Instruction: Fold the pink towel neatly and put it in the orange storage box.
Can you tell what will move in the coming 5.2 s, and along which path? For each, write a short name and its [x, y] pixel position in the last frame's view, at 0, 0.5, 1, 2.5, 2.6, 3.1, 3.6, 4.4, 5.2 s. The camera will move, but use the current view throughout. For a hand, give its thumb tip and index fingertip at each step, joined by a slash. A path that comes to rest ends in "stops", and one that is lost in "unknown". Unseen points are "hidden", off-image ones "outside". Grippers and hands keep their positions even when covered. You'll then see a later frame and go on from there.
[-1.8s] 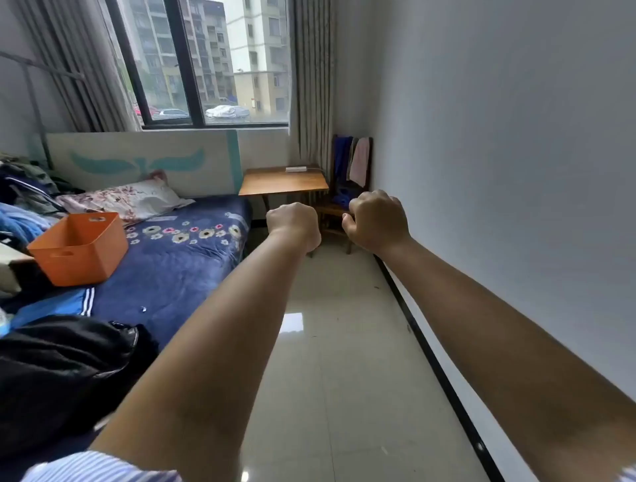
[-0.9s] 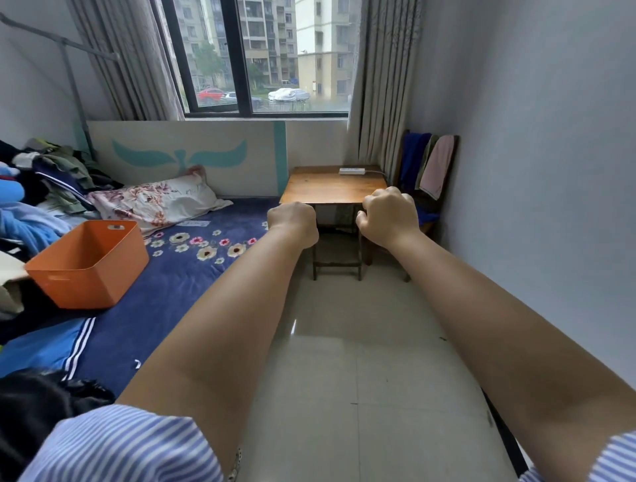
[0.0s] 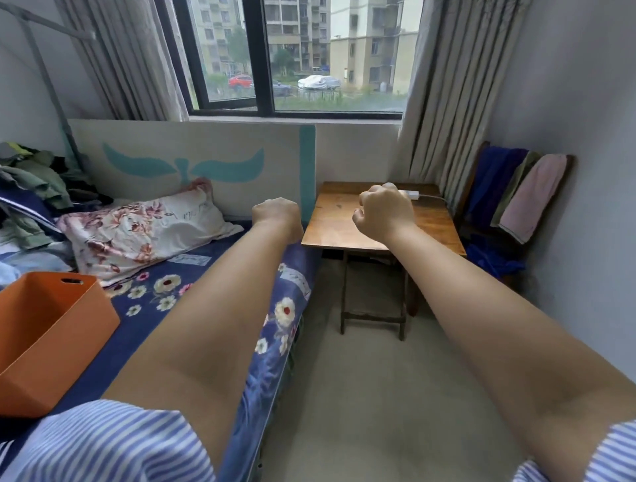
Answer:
pink towel with striped edges: [533, 196] [533, 196] [533, 196] [535, 193] [536, 193] [541, 158] [476, 112] [377, 242] [377, 246]
left hand: [288, 222]/[286, 217] [318, 165]/[317, 167] [374, 151]/[375, 154] [540, 159]/[536, 164] [541, 157]/[537, 162] [538, 124]/[543, 123] [460, 87]/[464, 87] [376, 231]/[380, 228] [376, 229]/[366, 230]
right hand: [358, 204]/[367, 202] [364, 160]/[370, 161] [421, 146]/[426, 150] [560, 156]/[563, 157] [560, 156]/[561, 159] [568, 120]/[564, 123] [494, 78]/[491, 80] [408, 231]/[412, 234] [408, 235]/[406, 240]

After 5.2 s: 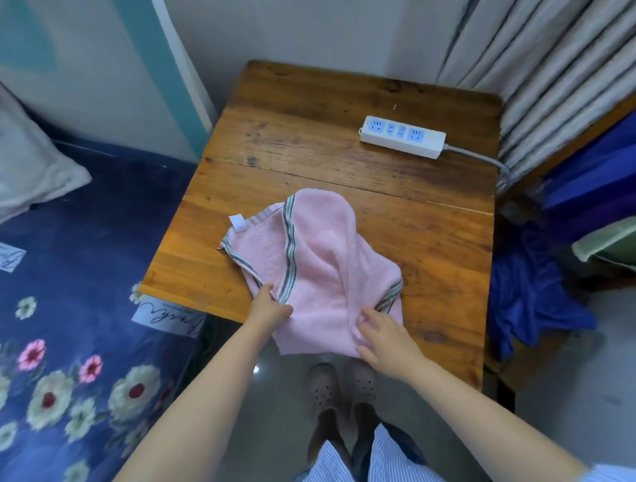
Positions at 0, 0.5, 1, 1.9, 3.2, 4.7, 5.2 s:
pink towel with striped edges: [318, 273] [320, 276] [321, 277] [328, 273] [346, 281] [265, 33] [275, 207]
left hand: [286, 307]/[275, 285] [277, 308]/[282, 311] [269, 313]/[275, 317] [248, 318]/[254, 317] [275, 327]/[281, 326] outside [218, 207]/[212, 221]
right hand: [356, 348]/[358, 331] [375, 303]/[383, 310] [389, 299]/[381, 304] [415, 274]/[415, 270] [439, 336]/[436, 326] outside [347, 231]/[348, 248]

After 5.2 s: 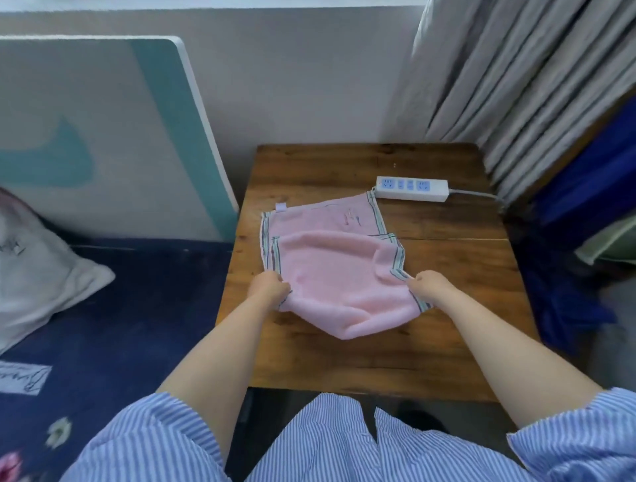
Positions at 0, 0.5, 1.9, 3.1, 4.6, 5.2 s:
pink towel with striped edges: [338, 270] [339, 313] [338, 311] [327, 297] [334, 127] [323, 157]
left hand: [283, 281]/[283, 294] [254, 370]/[253, 371] [279, 274]/[279, 277] [279, 244]/[280, 247] [232, 111]/[231, 114] [213, 97]/[216, 102]
right hand: [406, 279]/[413, 294] [435, 373]/[435, 380] [394, 263]/[392, 269] [367, 224]/[368, 228] [446, 81]/[435, 92] [427, 78]/[418, 80]

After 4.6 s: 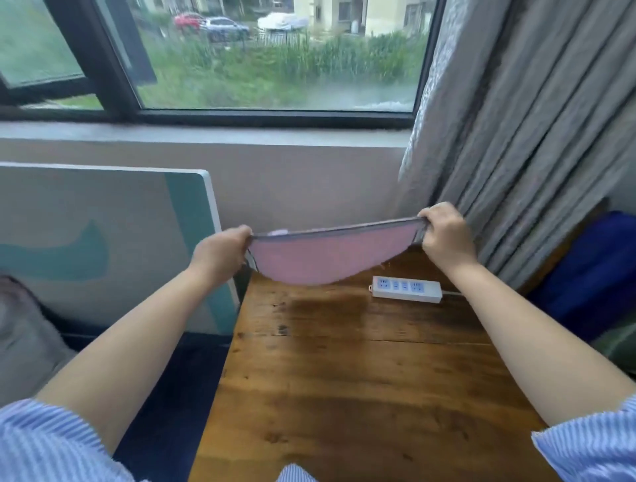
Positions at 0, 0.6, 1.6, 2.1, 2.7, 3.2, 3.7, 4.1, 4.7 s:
pink towel with striped edges: [333, 253] [322, 277] [315, 400] [315, 414] [321, 398] [318, 397] [318, 397] [318, 397] [324, 396]
left hand: [244, 236]/[243, 237] [229, 224]/[231, 226] outside [241, 393]/[244, 394] [253, 350]/[251, 357] [282, 367]/[273, 354] [261, 398]/[253, 380] [279, 393]/[275, 369] [326, 392]/[313, 365]
right hand: [427, 221]/[418, 225] [411, 213]/[403, 212] [408, 462]/[405, 467] [387, 393]/[385, 395] [380, 352]/[384, 356] [343, 365]/[346, 351] [349, 378]/[355, 360] [377, 408]/[401, 390] [378, 390]/[380, 392]

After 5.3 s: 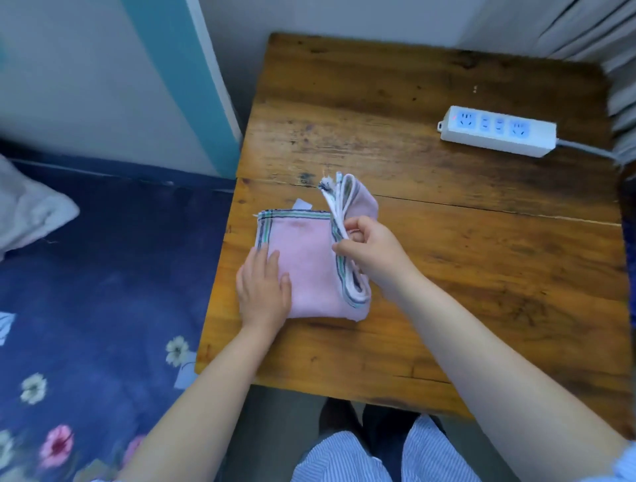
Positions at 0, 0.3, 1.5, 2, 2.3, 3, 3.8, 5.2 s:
pink towel with striped edges: [318, 260] [303, 256] [297, 263] [300, 261] [307, 264] outside hidden hidden
left hand: [286, 280]/[278, 274] [224, 294]/[224, 291] [269, 308]/[269, 295] [270, 325]/[284, 301] [263, 347]/[282, 301] outside unknown
right hand: [332, 247]/[333, 237] [258, 256]/[263, 252] [324, 299]/[322, 281] [334, 304]/[322, 296] [346, 293]/[327, 281] [331, 409]/[300, 379] unknown

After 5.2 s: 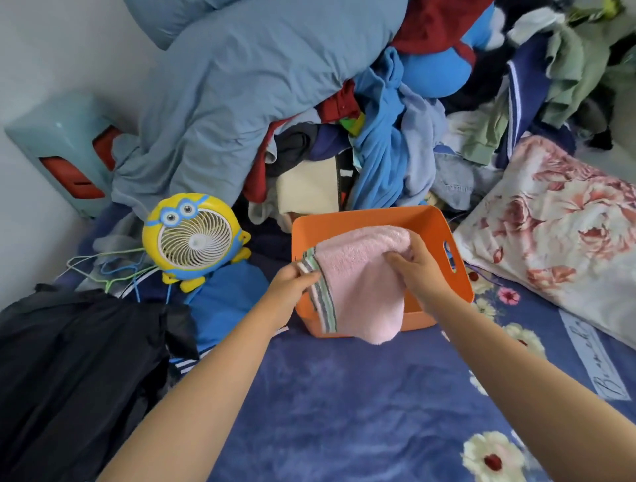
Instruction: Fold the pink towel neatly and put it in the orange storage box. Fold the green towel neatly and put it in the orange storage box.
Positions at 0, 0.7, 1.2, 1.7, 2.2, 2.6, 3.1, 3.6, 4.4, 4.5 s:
pink towel with striped edges: [358, 282] [344, 282] [339, 271] [335, 275] [335, 275] [335, 275] [335, 275] [335, 275] hidden hidden
left hand: [316, 273]/[326, 265] [318, 268]/[313, 273] [316, 263]/[306, 257] [331, 281]/[323, 266] [353, 297]/[344, 300] [316, 306]/[326, 305] [323, 316]/[341, 292] [431, 342]/[432, 316] unknown
right hand: [384, 249]/[390, 227] [359, 263]/[367, 262] [347, 268]/[359, 257] [344, 279]/[341, 265] [373, 304]/[373, 301] [414, 312]/[410, 315] [418, 319]/[407, 306] [552, 371]/[519, 333] unknown

